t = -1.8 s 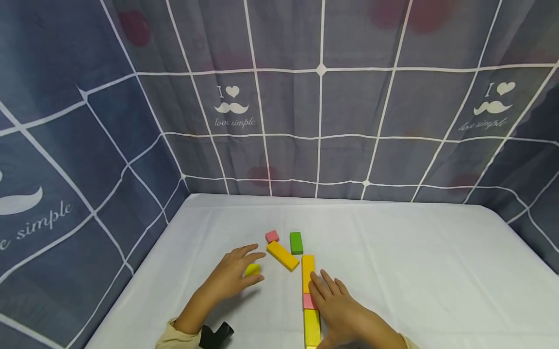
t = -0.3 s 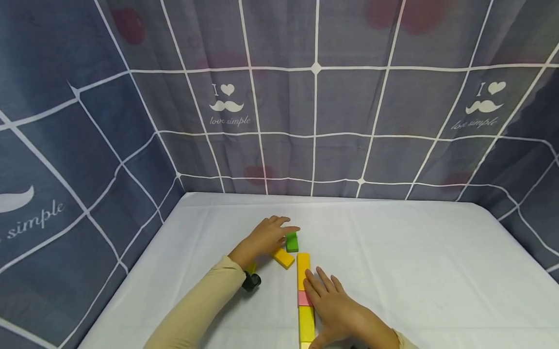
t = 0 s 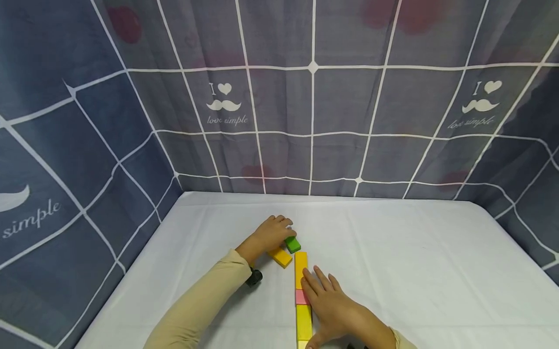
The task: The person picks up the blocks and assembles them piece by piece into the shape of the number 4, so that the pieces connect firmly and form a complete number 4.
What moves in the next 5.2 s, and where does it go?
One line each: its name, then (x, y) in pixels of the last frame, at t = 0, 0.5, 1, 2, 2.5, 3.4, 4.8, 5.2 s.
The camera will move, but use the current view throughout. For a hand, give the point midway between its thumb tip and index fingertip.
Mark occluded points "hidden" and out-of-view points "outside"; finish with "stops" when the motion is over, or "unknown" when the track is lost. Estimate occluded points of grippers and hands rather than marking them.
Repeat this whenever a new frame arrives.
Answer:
green rectangular block: (292, 243) (284, 241) (273, 273) (283, 297) stops
left hand: (288, 242) (280, 243) (271, 277) (279, 302) stops

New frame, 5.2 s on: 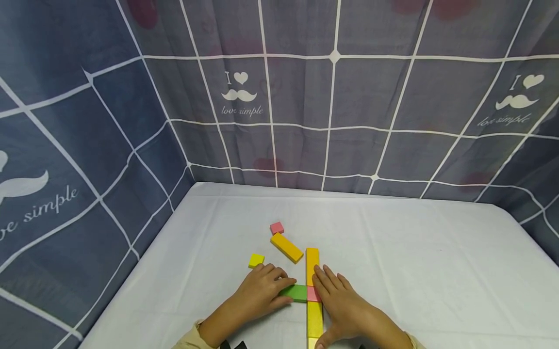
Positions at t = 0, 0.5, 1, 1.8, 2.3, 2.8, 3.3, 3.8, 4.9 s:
small yellow block: (256, 261) (259, 264) (262, 267) (266, 274) (271, 283) stops
left hand: (291, 295) (272, 271) (261, 267) (263, 281) (271, 292) (270, 294) (270, 293) (271, 294) (277, 260)

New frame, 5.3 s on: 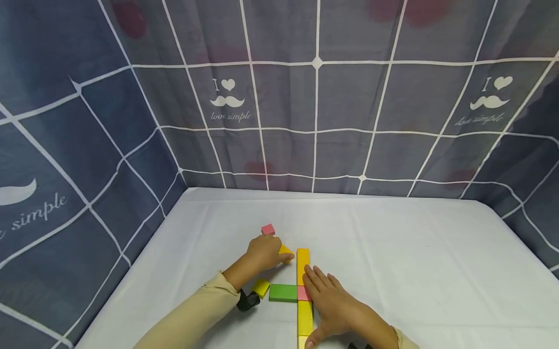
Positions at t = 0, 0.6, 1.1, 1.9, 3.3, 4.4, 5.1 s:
long orange-yellow block: (282, 250) (284, 253) (279, 258) (275, 263) stops
left hand: (281, 260) (281, 262) (273, 275) (273, 268) stops

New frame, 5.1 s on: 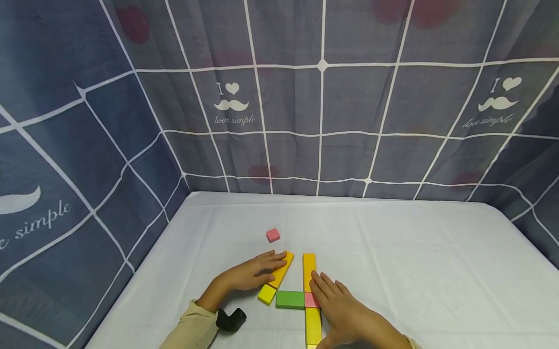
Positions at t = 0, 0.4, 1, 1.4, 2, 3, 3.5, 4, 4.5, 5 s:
small pink block: (273, 235) (273, 235) (273, 236) (273, 238) (280, 242) (292, 244) (292, 245) stops
left hand: (279, 274) (278, 263) (271, 236) (270, 241) (274, 242) (287, 255) (286, 257) stops

